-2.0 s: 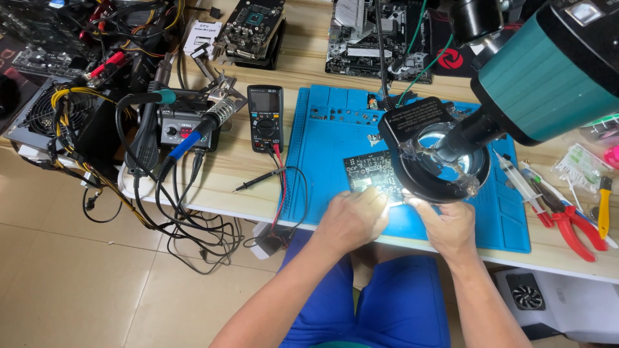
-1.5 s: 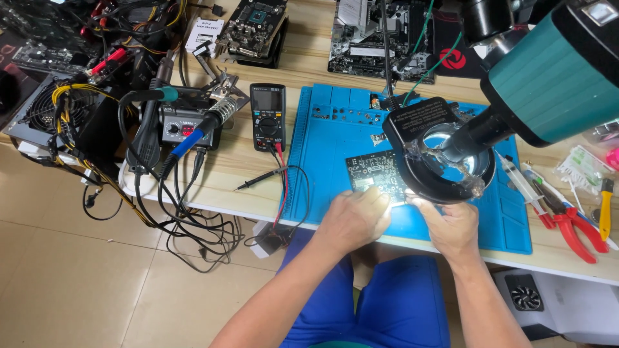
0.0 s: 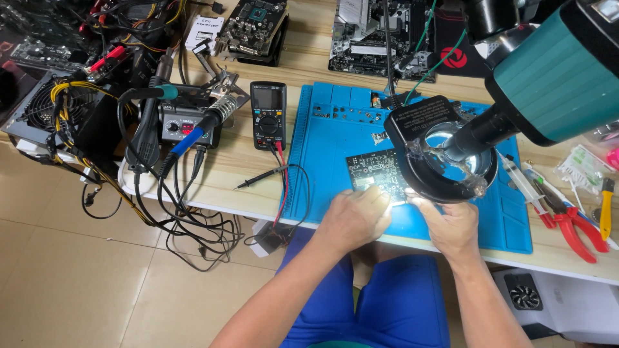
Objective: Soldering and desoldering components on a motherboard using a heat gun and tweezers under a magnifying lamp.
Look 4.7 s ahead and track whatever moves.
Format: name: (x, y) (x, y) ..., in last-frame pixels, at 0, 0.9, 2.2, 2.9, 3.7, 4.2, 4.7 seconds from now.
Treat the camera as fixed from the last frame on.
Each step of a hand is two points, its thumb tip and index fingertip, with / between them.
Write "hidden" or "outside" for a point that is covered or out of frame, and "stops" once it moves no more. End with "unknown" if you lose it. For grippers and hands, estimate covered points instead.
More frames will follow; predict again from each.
left hand: (392, 210)/(377, 214) (389, 210)/(374, 214) (374, 200)/(373, 202) stops

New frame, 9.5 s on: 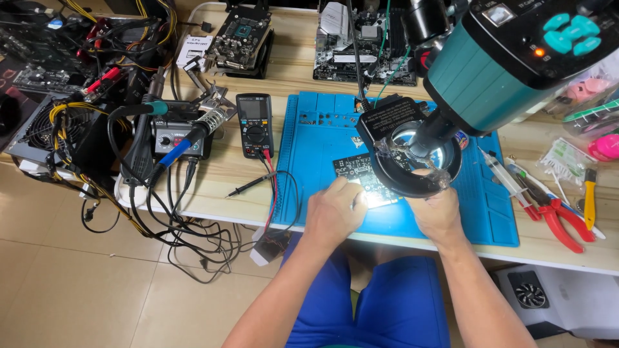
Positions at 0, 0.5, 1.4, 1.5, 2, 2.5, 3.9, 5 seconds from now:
left hand: (357, 198)/(358, 200) (358, 197)/(359, 199) (367, 203)/(364, 203) (369, 203)/(365, 205) (371, 207)/(363, 211) (373, 207)/(362, 214) (375, 207)/(360, 215) (378, 207)/(361, 215)
right hand: (402, 182)/(398, 182) (403, 183)/(399, 180) (386, 196)/(389, 198) (386, 197)/(391, 200) (385, 197)/(392, 200) (385, 199)/(392, 199) (386, 202)/(393, 205) (386, 201)/(393, 205)

